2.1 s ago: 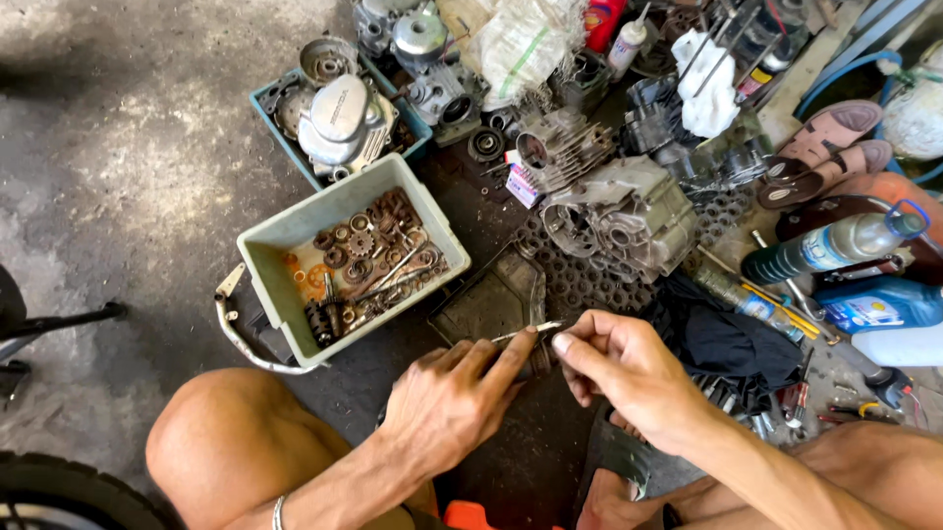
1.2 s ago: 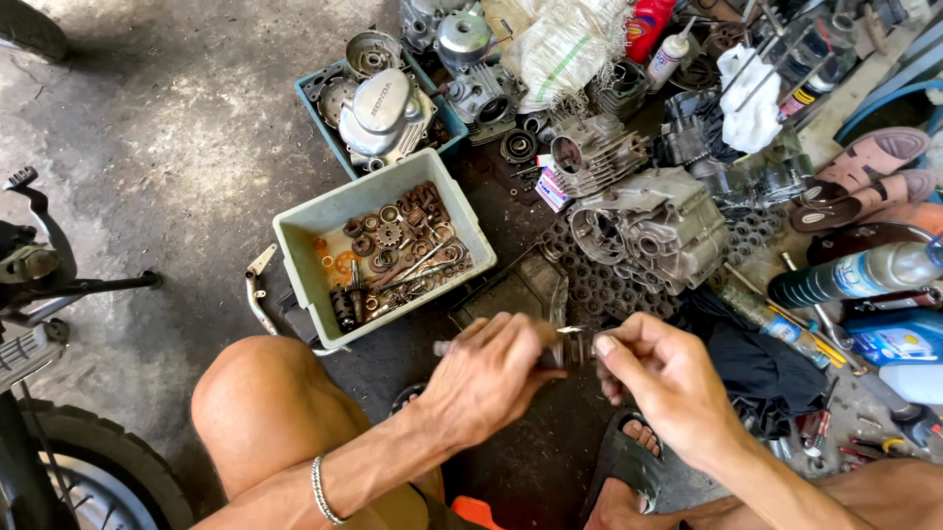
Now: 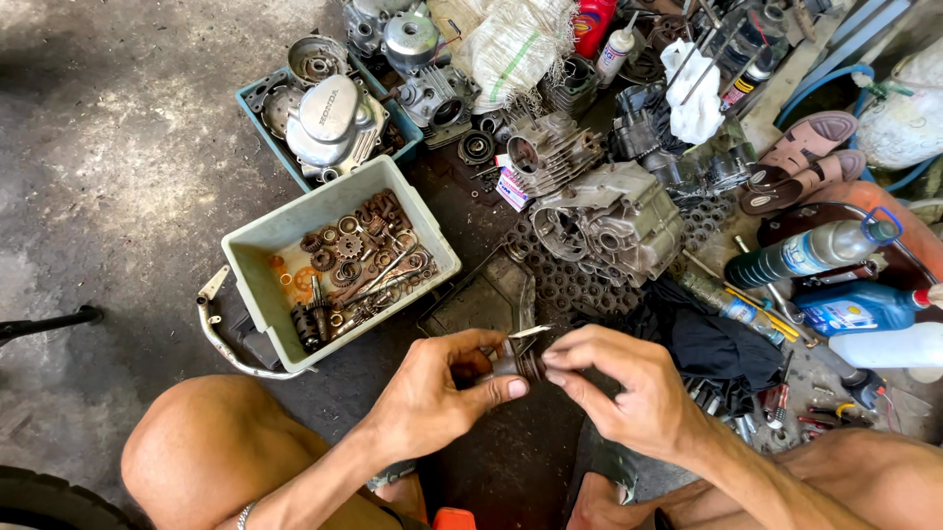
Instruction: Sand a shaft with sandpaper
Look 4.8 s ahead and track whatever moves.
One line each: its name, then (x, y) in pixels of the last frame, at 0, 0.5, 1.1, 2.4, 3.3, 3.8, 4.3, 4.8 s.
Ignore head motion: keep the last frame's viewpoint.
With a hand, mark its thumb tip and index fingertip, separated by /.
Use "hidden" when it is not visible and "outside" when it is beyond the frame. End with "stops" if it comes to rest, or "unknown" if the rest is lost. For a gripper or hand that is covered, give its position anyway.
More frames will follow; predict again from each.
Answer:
rusty metal shaft: (513, 362) (518, 372) (512, 358) (509, 359) (476, 324) (502, 338) stops
small piece of sandpaper: hidden hidden hidden hidden (584, 306) (541, 324) (568, 344) (564, 343)
left hand: (526, 387)/(514, 347) (514, 390)/(514, 349) (516, 382)/(502, 327) (512, 375)/(513, 351) (486, 347)/(475, 293) (506, 352)/(502, 307) (512, 362)/(500, 311) (511, 360)/(495, 309)
right hand: (550, 375)/(552, 367) (554, 369)/(550, 373) (550, 356)/(547, 357) (546, 361)/(541, 354) (575, 323)/(573, 302) (549, 334)/(541, 324) (566, 316)/(558, 308) (583, 324)/(546, 321)

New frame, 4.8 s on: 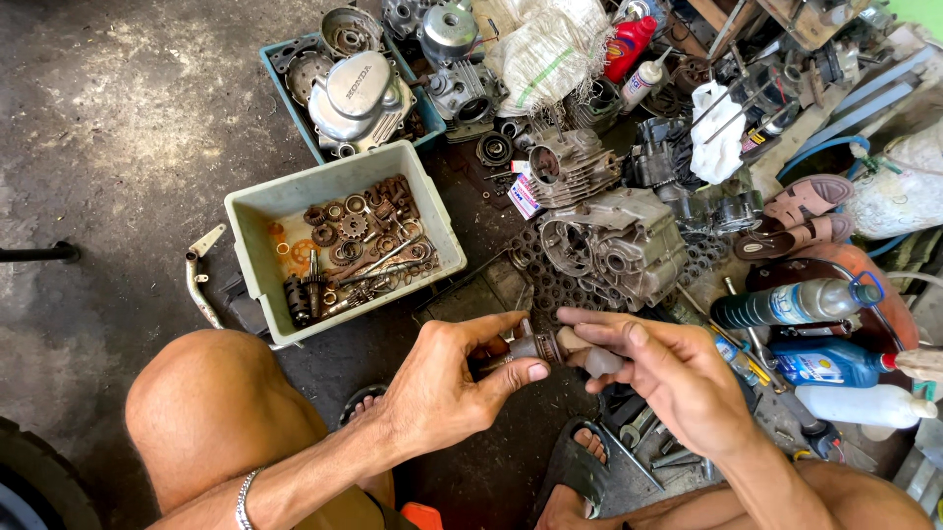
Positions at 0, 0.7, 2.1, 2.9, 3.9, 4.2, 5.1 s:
rusty metal shaft: (530, 349) (530, 363) (520, 374) (567, 379) (559, 378) (568, 383) (547, 385)
small piece of sandpaper: (595, 359) (585, 365) (589, 383) (632, 384) hidden hidden (592, 390)
left hand: (544, 368)/(525, 315) (548, 382)/(536, 331) (537, 405)/(532, 332) (584, 408)/(575, 347) (569, 402)/(559, 359) (569, 409)/(564, 364) (556, 413)/(542, 391)
right hand: (619, 343)/(577, 335) (581, 370)/(570, 350) (574, 394)/(573, 377) (611, 384)/(608, 377) (597, 378)/(593, 381) (599, 385)/(603, 389) (585, 401)/(571, 377)

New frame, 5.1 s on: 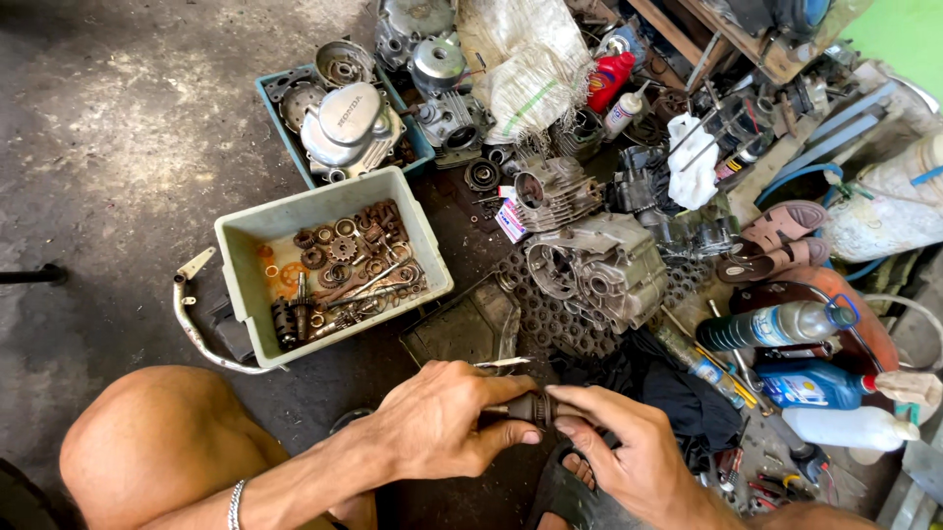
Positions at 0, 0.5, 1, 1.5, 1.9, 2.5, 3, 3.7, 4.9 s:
rusty metal shaft: (523, 408) (526, 408) (539, 406) (530, 405) (522, 411) (527, 404) (547, 389) (525, 393) (544, 390)
small piece of sandpaper: (569, 412) (576, 418) hidden hidden hidden hidden hidden hidden (599, 396)
left hand: (532, 436)/(519, 414) (539, 437)/(533, 398) (542, 433)/(542, 368) (541, 423)/(518, 401) (544, 432)/(533, 413) (546, 437)/(543, 403) (515, 403)/(542, 355) (548, 424)/(549, 367) (542, 406)/(558, 355)
right hand: (562, 423)/(549, 399) (565, 429)/(567, 410) (577, 410)/(570, 399) (573, 411)/(567, 408) (570, 412)/(571, 417) (574, 416)/(572, 412) (572, 382)/(571, 392) (575, 398)/(573, 390) (579, 417)/(578, 377)

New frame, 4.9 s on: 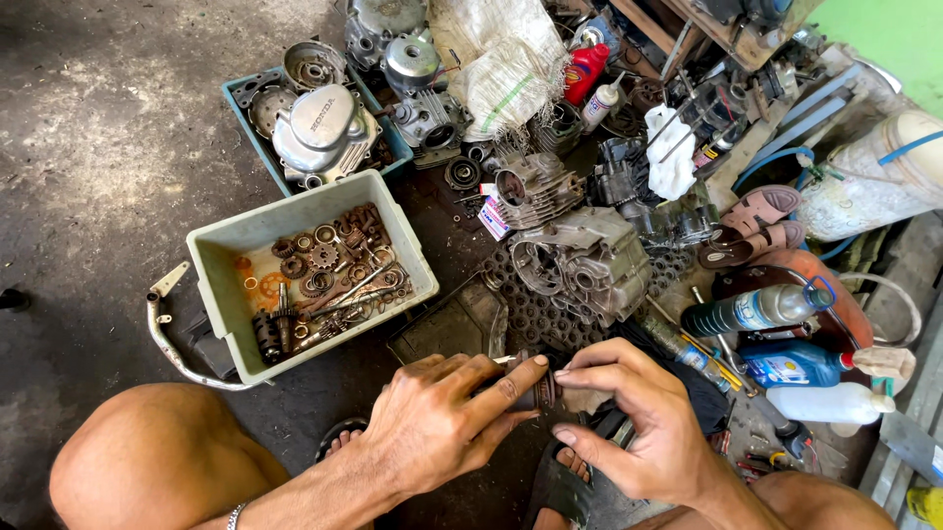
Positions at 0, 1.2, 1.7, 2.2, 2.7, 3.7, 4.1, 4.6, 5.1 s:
rusty metal shaft: (529, 395) (526, 400) (530, 403) (528, 398) (528, 397) (521, 376) (515, 375) (529, 374) (527, 345)
small piece of sandpaper: (584, 397) (576, 401) (577, 385) (581, 358) (588, 365) (568, 368) (561, 371) (572, 363) (553, 318)
left hand: (528, 411)/(541, 359) (533, 424)/(536, 365) (535, 428)/(539, 365) (534, 423)/(538, 360) (534, 423)/(538, 360) (536, 403)/(524, 339) (526, 400)/(517, 341) (535, 399)/(536, 346) (554, 358)/(508, 298)
right hand: (565, 420)/(562, 379) (582, 427)/(570, 403) (587, 380)/(576, 357) (589, 390)/(579, 347) (587, 393)/(588, 359) (574, 369)/(584, 363) (567, 379)/(564, 362) (575, 360)/(577, 352) (558, 316)/(562, 309)

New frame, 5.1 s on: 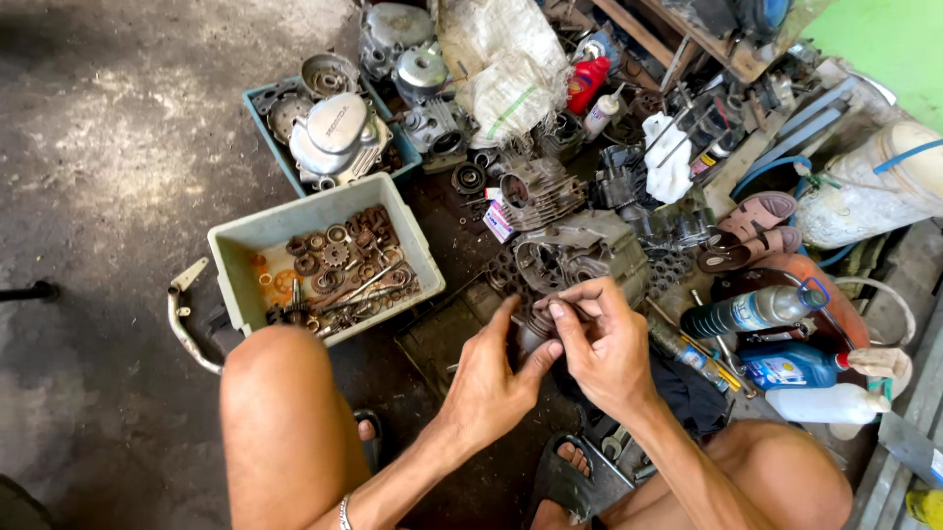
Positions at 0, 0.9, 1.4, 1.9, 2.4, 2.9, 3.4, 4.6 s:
rusty metal shaft: (532, 333) (523, 346) (530, 351) (526, 357) (527, 357) (527, 360) (523, 354) (530, 361)
left hand: (557, 343)/(515, 291) (551, 362)/(528, 306) (550, 367)/(524, 304) (549, 371)/(523, 308) (553, 372)/(523, 308) (554, 374)/(522, 314) (552, 369)/(517, 312) (555, 377)/(522, 311)
right hand: (560, 306)/(564, 300) (560, 322)/(575, 323) (557, 321)/(572, 322) (557, 329)/(570, 329) (561, 328)/(577, 329) (561, 328)/(573, 330) (558, 322)/(572, 325) (570, 332)/(584, 334)

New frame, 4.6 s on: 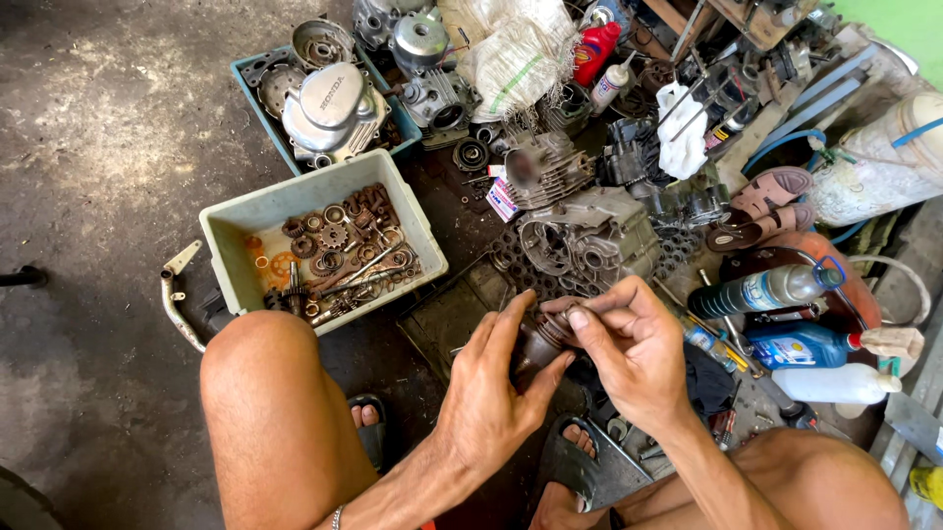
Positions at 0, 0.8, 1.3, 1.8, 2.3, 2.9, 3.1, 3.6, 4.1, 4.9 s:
rusty metal shaft: (539, 344) (538, 346) (540, 351) (544, 352) (527, 347) (527, 338) (516, 339) (516, 346) (520, 348) (525, 339)
small piece of sandpaper: (561, 306) (578, 307) (572, 312) (589, 313) (575, 324) (569, 319) (561, 322) (560, 328) (567, 328) (571, 323)
left hand: (567, 361)/(530, 291) (573, 367)/(548, 301) (572, 367)/(546, 305) (575, 375)/(546, 294) (553, 367)/(538, 297) (550, 355)/(532, 286) (545, 359)/(524, 297) (544, 361)/(531, 315) (548, 366)/(535, 313) (547, 351)/(531, 295)
right hand: (582, 313)/(597, 314) (590, 305)/(603, 306) (576, 317)/(594, 315) (608, 298)/(614, 295) (587, 338)/(594, 334) (580, 330)/(596, 332) (575, 332)/(594, 335) (565, 336)/(589, 340) (574, 337)/(592, 336) (572, 329)/(591, 328)

